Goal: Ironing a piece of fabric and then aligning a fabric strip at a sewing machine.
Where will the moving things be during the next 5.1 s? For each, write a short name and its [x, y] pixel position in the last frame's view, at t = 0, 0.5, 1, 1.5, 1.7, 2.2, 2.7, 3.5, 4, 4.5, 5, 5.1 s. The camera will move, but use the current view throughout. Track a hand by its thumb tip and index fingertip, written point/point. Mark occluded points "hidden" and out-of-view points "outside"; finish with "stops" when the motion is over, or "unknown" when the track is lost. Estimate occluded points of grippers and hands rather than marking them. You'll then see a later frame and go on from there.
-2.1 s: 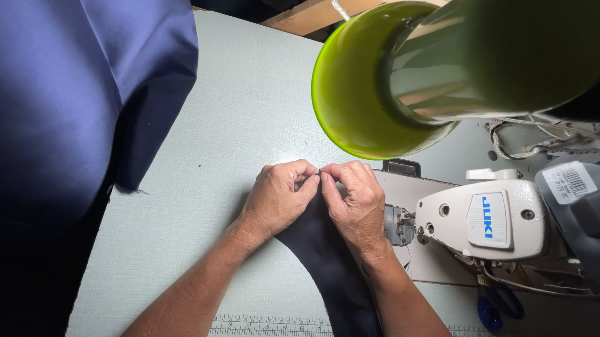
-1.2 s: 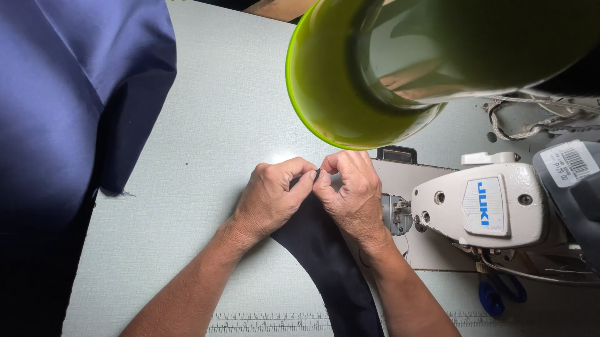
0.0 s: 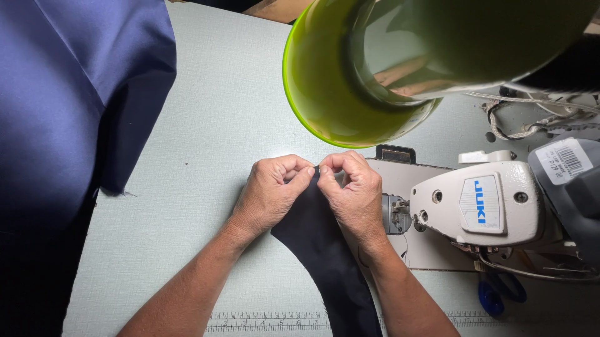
left hand: [308, 171]/[316, 176] [312, 173]/[319, 179] [306, 167]/[314, 172] [312, 172]/[319, 178] [311, 173]/[319, 178] [307, 174]/[313, 172] [314, 175]/[318, 179] [313, 175]/[318, 178] [308, 176]/[313, 175] [304, 170]/[307, 167] [305, 173]/[307, 172] [301, 168]/[303, 169]
right hand: [324, 169]/[322, 173] [320, 169]/[320, 172] [326, 166]/[324, 168] [321, 168]/[322, 174] [321, 170]/[322, 175] [330, 171]/[326, 170] [324, 173]/[323, 175] [325, 172]/[324, 177] [329, 170]/[329, 173] [317, 179]/[313, 178] [320, 177]/[312, 179] [316, 183]/[311, 182]

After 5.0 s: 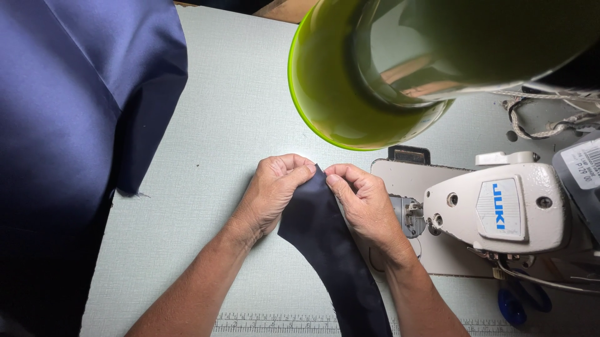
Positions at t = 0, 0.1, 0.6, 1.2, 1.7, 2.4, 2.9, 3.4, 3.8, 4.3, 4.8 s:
left hand: [313, 170]/[315, 170] [309, 166]/[311, 166] [309, 168]/[309, 169] [308, 170]/[312, 168] [316, 180]/[316, 181] [317, 177]/[322, 181] [320, 181]/[324, 190] [321, 179]/[326, 184] [321, 179]/[325, 187] [323, 180]/[329, 185] [320, 178]/[325, 179]
right hand: [329, 174]/[320, 176] [325, 180]/[319, 179] [323, 183]/[316, 189] [326, 185]/[318, 187] [324, 172]/[323, 173] [336, 171]/[337, 177] [327, 175]/[330, 181] [337, 175]/[337, 179] [331, 175]/[331, 180] [334, 177]/[334, 183] [342, 175]/[340, 175]

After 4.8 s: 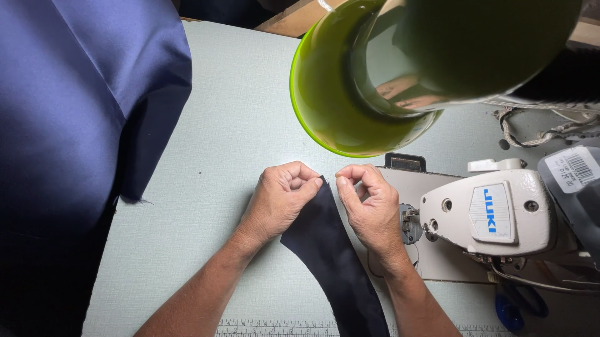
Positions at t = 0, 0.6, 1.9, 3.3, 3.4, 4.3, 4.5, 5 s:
navy fabric collar strip with plaid lining: [334, 260] [336, 262] [326, 251] [361, 258] stops
left hand: [318, 183]/[323, 185] [316, 179]/[319, 184] [320, 177]/[321, 165] [299, 161]/[303, 161] [299, 161]/[304, 161] [305, 168]/[314, 164] stops
right hand: [339, 181]/[337, 180] [337, 176]/[333, 189] [338, 171]/[324, 173] [309, 168]/[307, 165] [309, 163]/[307, 162] [322, 164]/[324, 169] [328, 163]/[325, 164] [320, 162]/[319, 164]

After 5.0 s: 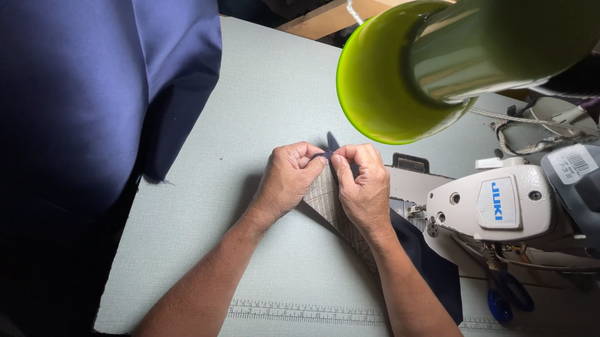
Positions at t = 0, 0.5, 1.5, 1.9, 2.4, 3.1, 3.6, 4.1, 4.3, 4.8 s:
navy fabric collar strip with plaid lining: [373, 243] [379, 245] [374, 252] [365, 253] [372, 252] [366, 256] [370, 251] [371, 250] [372, 249] [366, 245]
left hand: [323, 161]/[329, 159] [323, 160]/[326, 164] [328, 164]/[331, 167] [322, 155]/[324, 165] [311, 136]/[307, 155] [332, 163]/[327, 161] [333, 163]/[327, 162] [334, 165]/[327, 163] [336, 168]/[327, 164] [324, 159]/[315, 160]
right hand: [336, 155]/[335, 156] [339, 159]/[334, 170] [353, 173]/[351, 175] [364, 182]/[359, 192] [346, 182]/[344, 171] [329, 209]/[330, 190] [354, 176]/[345, 172] [351, 175]/[349, 177] [349, 175]/[351, 181] [354, 173]/[352, 173]

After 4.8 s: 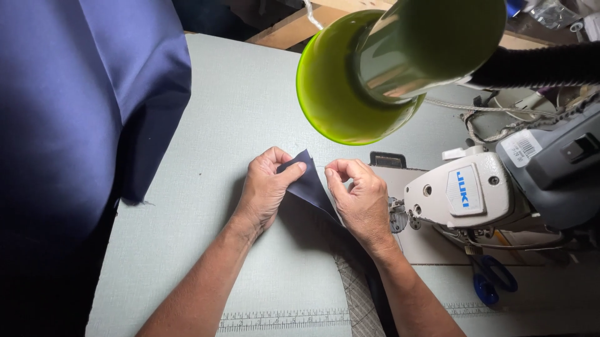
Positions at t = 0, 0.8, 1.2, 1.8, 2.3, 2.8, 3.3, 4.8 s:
navy fabric collar strip with plaid lining: [349, 240] [316, 239] [324, 247] [326, 243] [319, 246] [318, 246] [319, 247] [323, 246]
left hand: [301, 160]/[292, 161] [285, 154]/[276, 157] [272, 137]/[274, 144] [306, 168]/[301, 163] [304, 169]/[300, 165] [301, 167]/[301, 161] [303, 168]/[304, 161] [302, 167]/[307, 158]
right hand: [330, 171]/[328, 171] [344, 189]/[339, 199] [332, 208]/[316, 197] [326, 190]/[335, 176] [314, 186]/[314, 185] [312, 180]/[311, 178] [312, 175]/[311, 178] [323, 186]/[323, 190]

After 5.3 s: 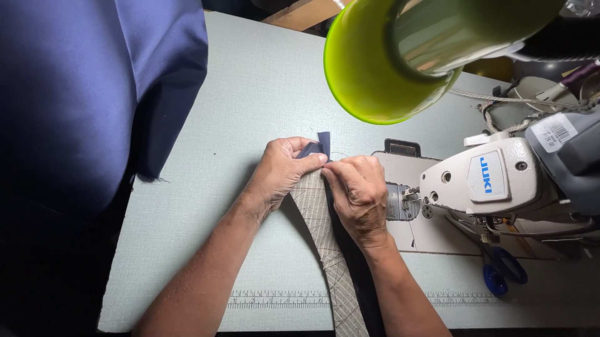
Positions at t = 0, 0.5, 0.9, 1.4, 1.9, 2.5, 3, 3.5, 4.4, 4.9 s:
navy fabric collar strip with plaid lining: [336, 236] [340, 237] [344, 230] [352, 227] [344, 226] [351, 227] stops
left hand: [327, 157]/[326, 149] [322, 155]/[320, 145] [324, 146]/[323, 131] [316, 127]/[319, 158] [319, 146]/[317, 144] [329, 153]/[321, 151] [328, 157]/[320, 154] [332, 164]/[323, 157] stops
right hand: [327, 169]/[327, 167] [334, 167]/[329, 180] [359, 175]/[365, 172] [345, 181]/[329, 162] [338, 199]/[334, 185] [347, 165]/[342, 161] [343, 173]/[340, 169] [339, 163]/[343, 169] stops

